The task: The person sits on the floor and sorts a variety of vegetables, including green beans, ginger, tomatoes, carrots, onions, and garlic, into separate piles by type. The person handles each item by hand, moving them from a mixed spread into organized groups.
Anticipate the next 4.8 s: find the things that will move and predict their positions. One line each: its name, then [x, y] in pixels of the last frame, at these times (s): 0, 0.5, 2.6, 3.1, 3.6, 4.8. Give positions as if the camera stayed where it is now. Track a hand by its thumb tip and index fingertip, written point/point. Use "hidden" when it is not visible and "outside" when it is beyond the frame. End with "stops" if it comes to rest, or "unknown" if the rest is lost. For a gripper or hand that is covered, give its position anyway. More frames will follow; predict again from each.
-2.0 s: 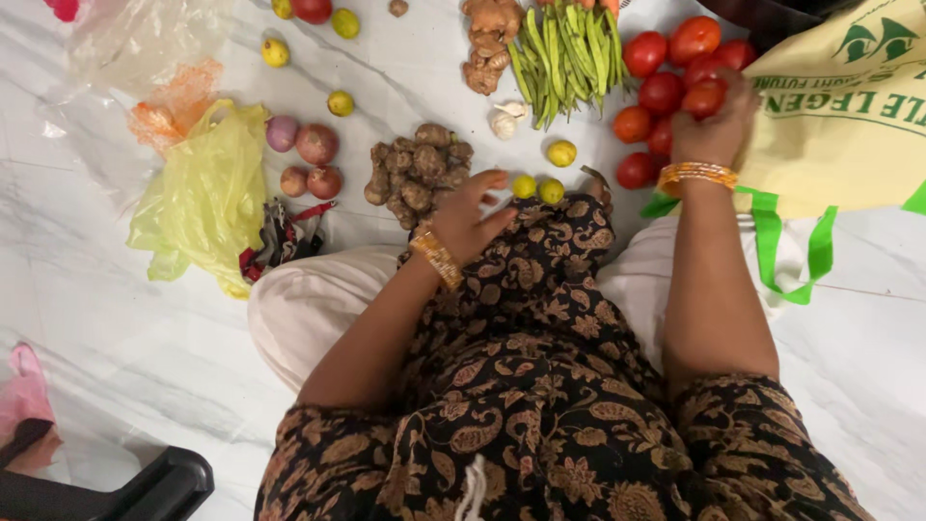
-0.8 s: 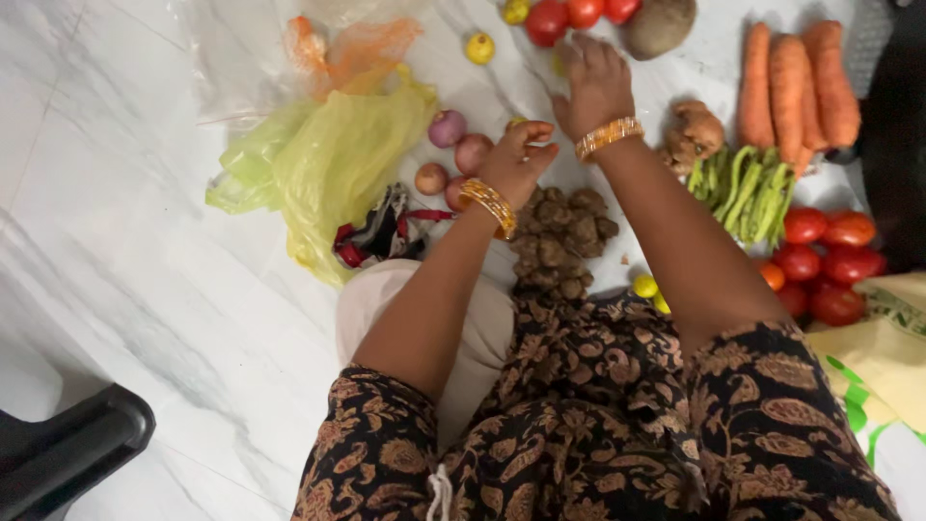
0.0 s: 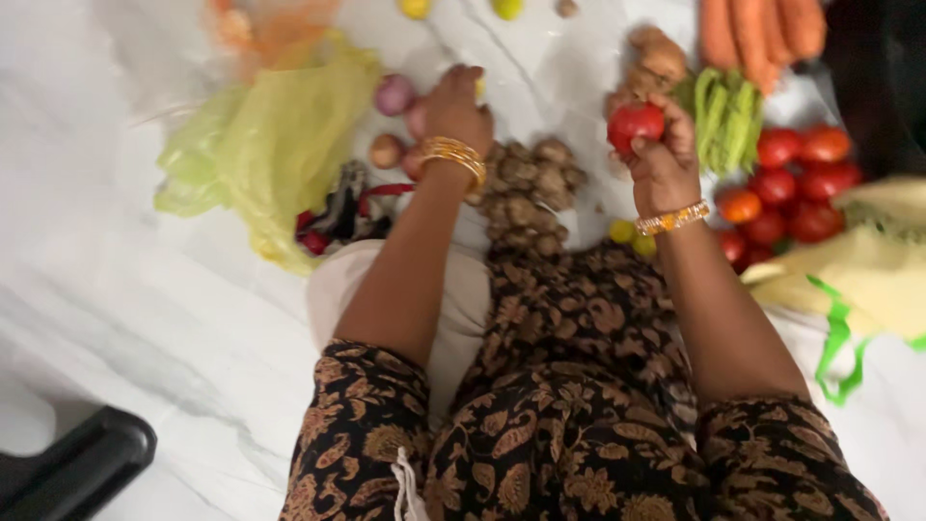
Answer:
deep red tomato: [635, 127] [792, 231] [785, 206] stops
yellow lemon with a dark spot: [415, 6] [415, 6] hidden hidden [628, 202] [609, 224]
yellow-green lemon: [506, 6] [506, 6] [506, 6] [524, 24] [641, 201] [615, 215]
left hand: [480, 102]/[477, 65] [493, 103]/[493, 75] unknown
right hand: [633, 144]/[659, 98] [774, 241]/[830, 219] [653, 207]/[656, 187] [657, 213]/[666, 194] [682, 241]/[697, 211] [671, 267]/[680, 231]

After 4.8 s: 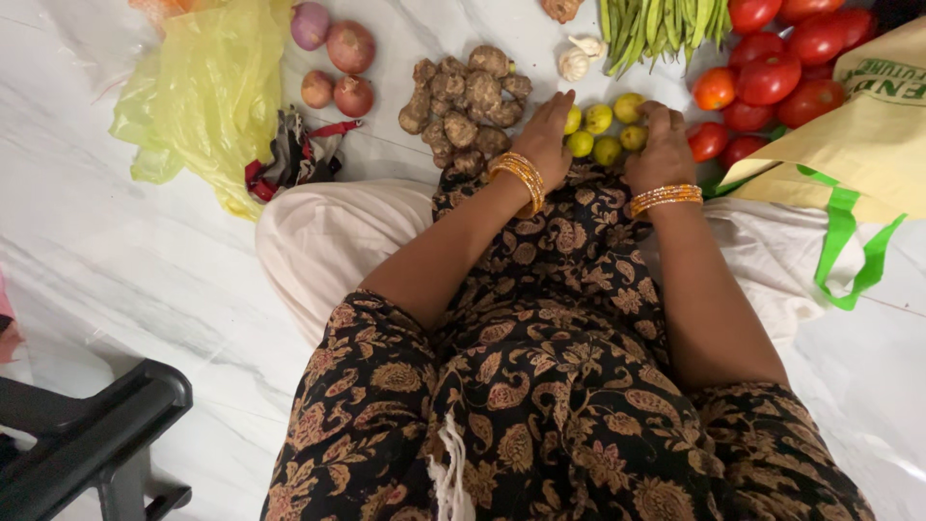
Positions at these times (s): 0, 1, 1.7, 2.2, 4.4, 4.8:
yellow lemon with a dark spot: [570, 119] [516, 112] stops
left hand: [561, 146]/[570, 90] [408, 29]/[397, 1] [401, 23]/outside [396, 17]/outside [300, 62]/[299, 50] [290, 60]/[293, 46]
right hand: [639, 153]/[642, 109] outside [455, 74]/[441, 64] [448, 130]/[424, 108] unknown

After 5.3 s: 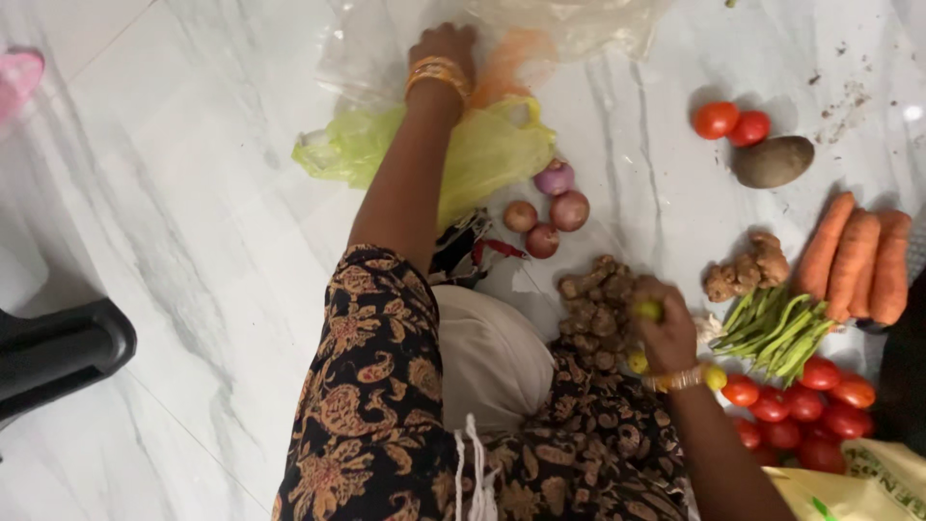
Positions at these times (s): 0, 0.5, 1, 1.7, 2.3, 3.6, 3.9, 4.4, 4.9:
greenish lemon: [647, 310] [668, 382] [662, 475] outside outside hidden hidden hidden [727, 367]
white garlic bulb: [503, 176] [554, 289] [606, 404] outside outside [698, 410] [707, 327] stops
orange mesh bag: [509, 65] [499, 90] [473, 69] [440, 44] stops
left hand: [465, 56]/[469, 39] [469, 54]/[456, 58] [627, 423]/[623, 412] outside outside [628, 392]/[631, 369] [637, 305]/[643, 282] [625, 278]/[623, 261] [618, 276]/[617, 262]
right hand: [640, 315]/[642, 296] [651, 374]/[657, 366] [643, 464]/[651, 444] outside outside [688, 417]/[711, 408] [702, 339]/[719, 326] [686, 304]/[688, 293] [734, 370]/[737, 353]

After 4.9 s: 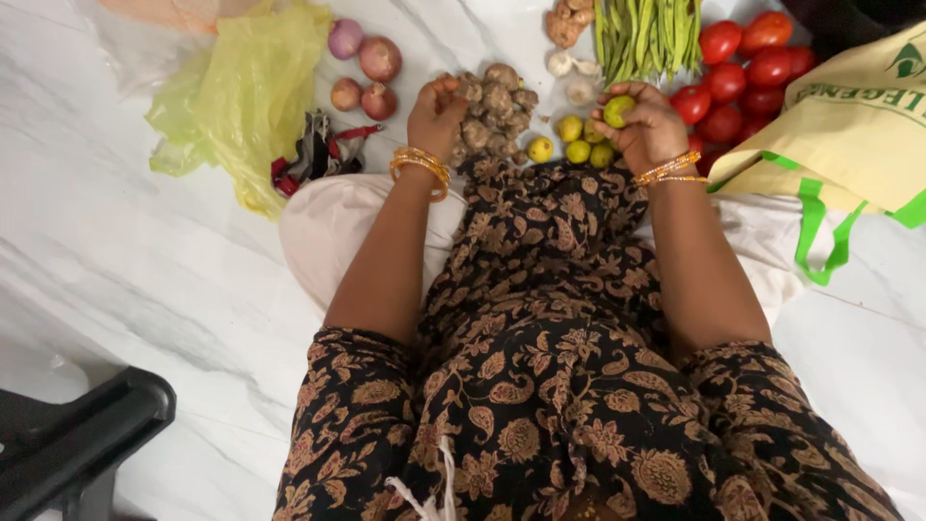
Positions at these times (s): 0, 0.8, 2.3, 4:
greenish lemon: [618, 111] [592, 142] hidden hidden
left hand: [463, 100]/[455, 86] [468, 94]/[460, 81] outside outside
right hand: [625, 110]/[620, 90] [588, 146]/[584, 123] outside outside

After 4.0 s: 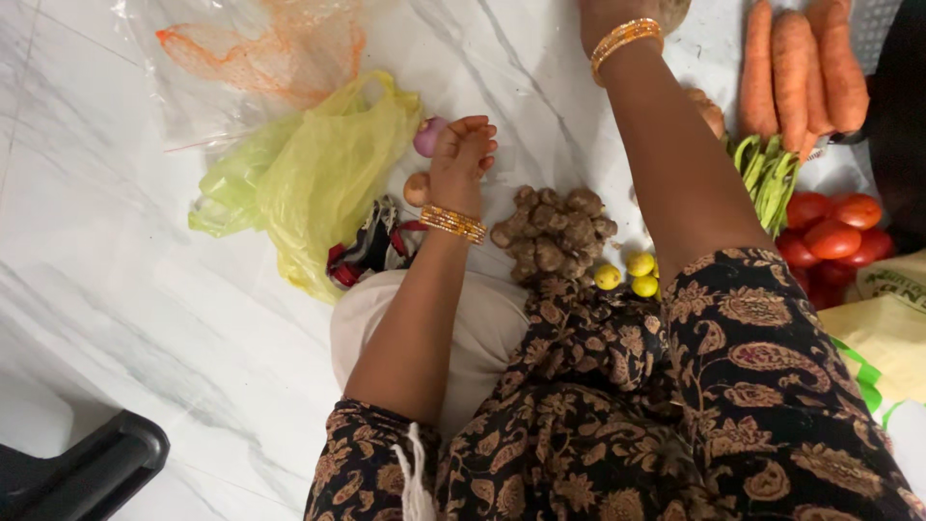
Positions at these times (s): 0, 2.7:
left hand: [481, 132]/[481, 122] [515, 153]/[518, 139]

